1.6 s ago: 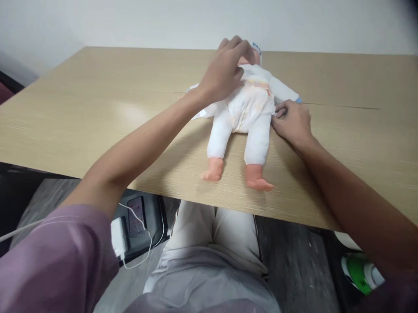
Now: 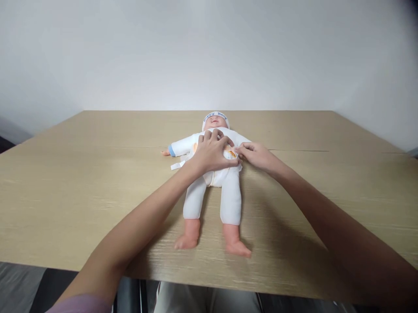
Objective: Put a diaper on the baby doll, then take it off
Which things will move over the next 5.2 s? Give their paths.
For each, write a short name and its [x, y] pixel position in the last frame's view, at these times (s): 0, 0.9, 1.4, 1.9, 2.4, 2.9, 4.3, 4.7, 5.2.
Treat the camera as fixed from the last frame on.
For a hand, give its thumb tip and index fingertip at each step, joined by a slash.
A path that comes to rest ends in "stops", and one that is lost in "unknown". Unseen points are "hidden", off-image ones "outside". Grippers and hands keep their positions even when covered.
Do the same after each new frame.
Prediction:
left hand: [239, 163]/[232, 147] [185, 161]/[180, 160] [186, 153]/[176, 160] [204, 140]/[203, 148] [196, 144]/[195, 142] [216, 190]/[204, 186] [214, 186]/[205, 179] [216, 186]/[209, 178] outside
right hand: [233, 149]/[243, 157] [213, 150]/[208, 148] [198, 153]/[198, 146] [200, 147]/[197, 141] [212, 143]/[201, 143] [225, 190]/[229, 193] [225, 185]/[231, 187] stops

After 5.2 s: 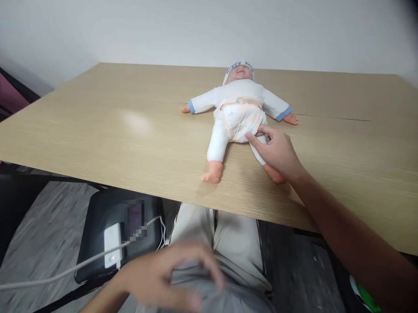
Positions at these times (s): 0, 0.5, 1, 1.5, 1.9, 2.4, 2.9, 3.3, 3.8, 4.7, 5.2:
baby doll in white outfit: [240, 104] [240, 104] [240, 104] [240, 104] [240, 104] [240, 104] [240, 104] [240, 104] [240, 104] [236, 110] [300, 163]
white diaper with orange print: [241, 121] [242, 118] [244, 119] [246, 119] [245, 118] [241, 119] [239, 119] [238, 119] outside stops
left hand: [195, 309]/[213, 282] [130, 219]/[123, 214] [136, 217]/[126, 211] [131, 216]/[127, 212] [129, 216]/[127, 212] [123, 224]/[123, 218] [175, 293]/[184, 295] [205, 168]/[208, 163] [217, 107]/[217, 107] [211, 105]/[202, 97] [215, 173]/[204, 157]
right hand: [246, 134]/[251, 140] [247, 135]/[250, 138] [247, 135]/[249, 138] [247, 136]/[250, 138] [248, 136]/[250, 139] [247, 136]/[250, 139] [247, 136]/[249, 138] [247, 136]/[247, 138] [261, 128]/[258, 124] [262, 106]/[267, 98] [300, 125]/[285, 113]

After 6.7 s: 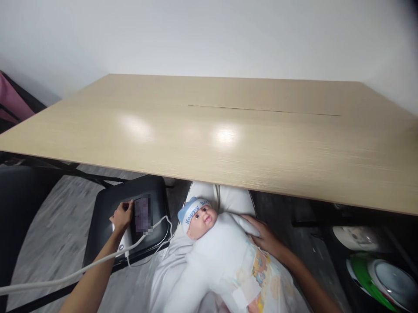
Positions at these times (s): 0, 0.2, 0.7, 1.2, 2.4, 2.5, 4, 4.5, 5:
baby doll in white outfit: [235, 263] [236, 263] [237, 263] [236, 263] [237, 261] [237, 261] [232, 264] [238, 260] [227, 266]
white diaper with orange print: [265, 278] [265, 278] [265, 278] [265, 278] [262, 281] [264, 283] hidden hidden [275, 244]
left hand: [133, 200]/[132, 204] [134, 210]/[133, 210] [144, 225]/[134, 216] [136, 219]/[133, 218] [201, 270]/[200, 274] [232, 292]/[236, 275] [287, 304]/[277, 264] [301, 312]/[296, 266] outside/[298, 294]
right hand: [242, 233]/[235, 217] [243, 233]/[236, 217] [243, 233]/[235, 216] [243, 231]/[236, 217] [261, 245]/[254, 239] [261, 250]/[255, 247] unknown

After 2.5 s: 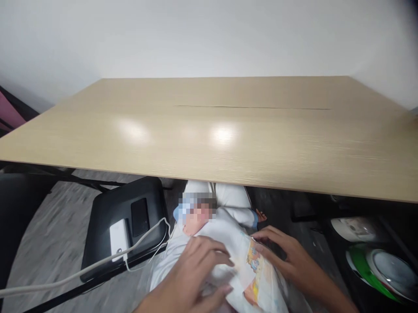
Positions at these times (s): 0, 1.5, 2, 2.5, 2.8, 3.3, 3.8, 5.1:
baby doll in white outfit: [233, 258] [230, 261] [233, 256] [220, 262] [224, 264] [228, 264] [265, 303] [225, 121]
white diaper with orange print: [261, 278] hidden hidden [272, 239] [252, 220] [225, 195] hidden hidden
left hand: [227, 287]/[231, 270] [284, 298]/[274, 258] [296, 304]/[290, 258] outside/[288, 284] outside/[286, 287] [234, 302]/[243, 287] unknown

